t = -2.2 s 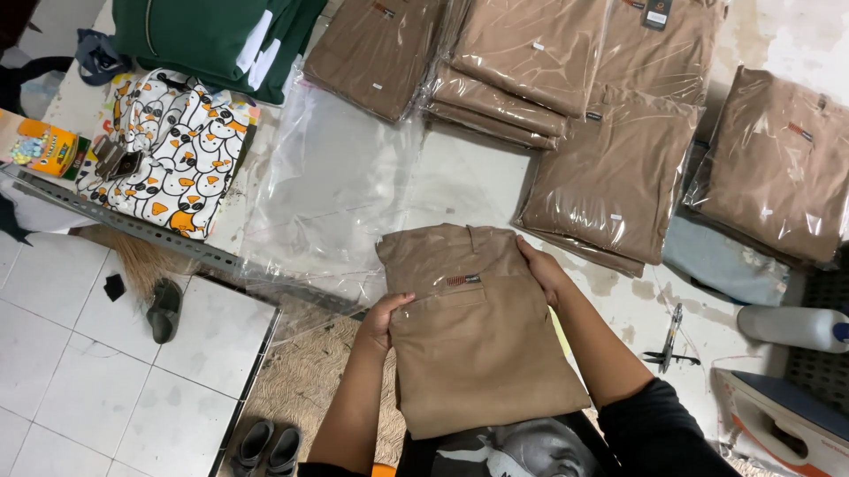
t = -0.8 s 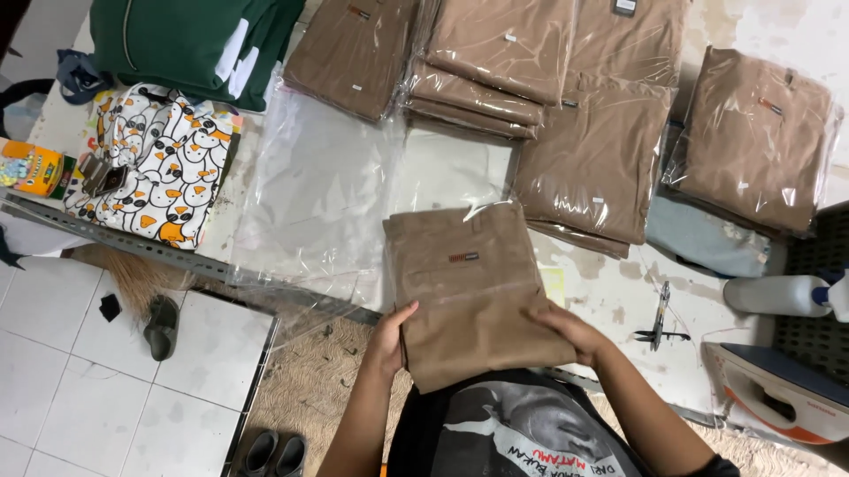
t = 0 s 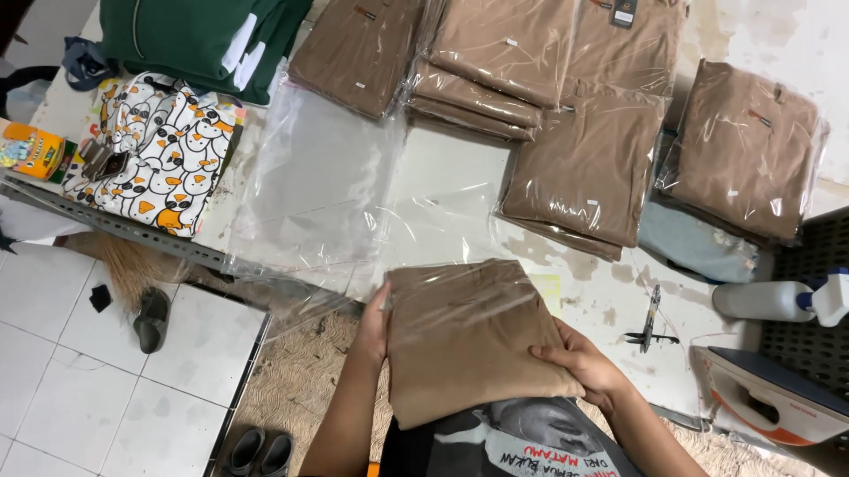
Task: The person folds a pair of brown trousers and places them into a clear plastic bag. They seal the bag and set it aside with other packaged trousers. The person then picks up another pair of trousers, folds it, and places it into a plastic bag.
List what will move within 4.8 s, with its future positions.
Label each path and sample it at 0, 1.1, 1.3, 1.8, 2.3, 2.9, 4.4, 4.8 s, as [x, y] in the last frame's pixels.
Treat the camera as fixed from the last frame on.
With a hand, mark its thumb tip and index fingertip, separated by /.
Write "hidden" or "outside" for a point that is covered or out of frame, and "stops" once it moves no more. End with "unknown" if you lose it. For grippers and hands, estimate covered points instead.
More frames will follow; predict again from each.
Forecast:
folded brown trousers: [475, 341] [487, 340] [483, 319] [486, 309] [490, 305] [471, 287] [448, 249] [455, 247]
clear plastic bag: [458, 272] [476, 295] [475, 289] [480, 281] [490, 297] [471, 284] [448, 247] [455, 245]
left hand: [390, 280]/[381, 285] [416, 353]/[426, 340] [427, 349]/[435, 331] [427, 346]/[423, 337] [442, 375]/[422, 319] [440, 366]/[413, 317] [508, 313]/[512, 309] [514, 312]/[508, 286]
right hand: [533, 352]/[522, 329] [545, 336]/[534, 316] [547, 332]/[541, 309] [557, 340]/[583, 264] [556, 368]/[575, 294] [530, 331]/[534, 337] [530, 314]/[529, 298] [510, 316]/[510, 310]

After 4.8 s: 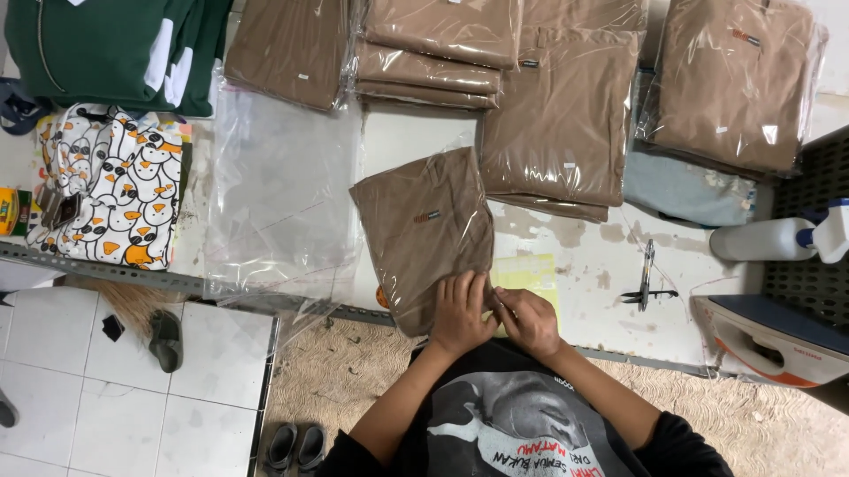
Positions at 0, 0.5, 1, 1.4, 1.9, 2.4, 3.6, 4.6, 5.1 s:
folded brown trousers: [427, 238] [428, 241] [408, 270] [413, 284] [416, 286] [421, 282] [449, 269] [459, 303] [463, 312]
clear plastic bag: [427, 236] [428, 238] [408, 270] [413, 284] [416, 286] [421, 282] [449, 273] [459, 300] [463, 309]
left hand: [497, 297]/[487, 272] [482, 295]/[476, 270] [425, 359]/[433, 347] [398, 385]/[350, 382] [416, 382]/[412, 399] [438, 372]/[434, 370] [384, 351]/[375, 335] [327, 304]/[314, 327] [340, 319]/[328, 341]
right hand: [496, 299]/[495, 294] [498, 298]/[498, 298] [520, 233]/[509, 234] [506, 248]/[505, 242] [522, 236]/[521, 241] [484, 340]/[481, 292] [499, 375]/[511, 380] [596, 280]/[589, 310] [587, 290]/[604, 314]

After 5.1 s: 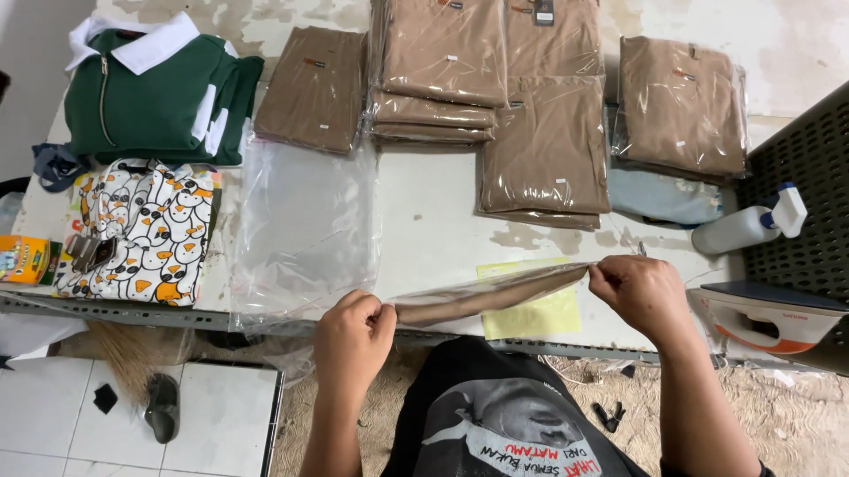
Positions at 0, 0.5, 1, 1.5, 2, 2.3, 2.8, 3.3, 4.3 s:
folded brown trousers: [494, 295] [497, 300] [500, 287] [502, 283] [507, 297] [504, 293] [518, 297] [535, 280] [497, 281]
clear plastic bag: [494, 293] [496, 296] [500, 282] [502, 278] [507, 293] [504, 290] [518, 297] [535, 280] [497, 281]
left hand: [387, 306]/[377, 328] [404, 311]/[401, 334] [429, 323]/[419, 306] [436, 324]/[425, 309] [399, 332]/[406, 325] [403, 327]/[411, 320] [471, 348]/[457, 311] [484, 363]/[480, 343] [424, 329]/[425, 275]
right hand: [598, 271]/[617, 290] [587, 263]/[584, 266] [586, 243]/[584, 237] [604, 247]/[591, 234] [612, 261]/[602, 253] [604, 273]/[592, 237] [615, 262]/[617, 209] [631, 259]/[652, 201] [570, 245]/[562, 222]

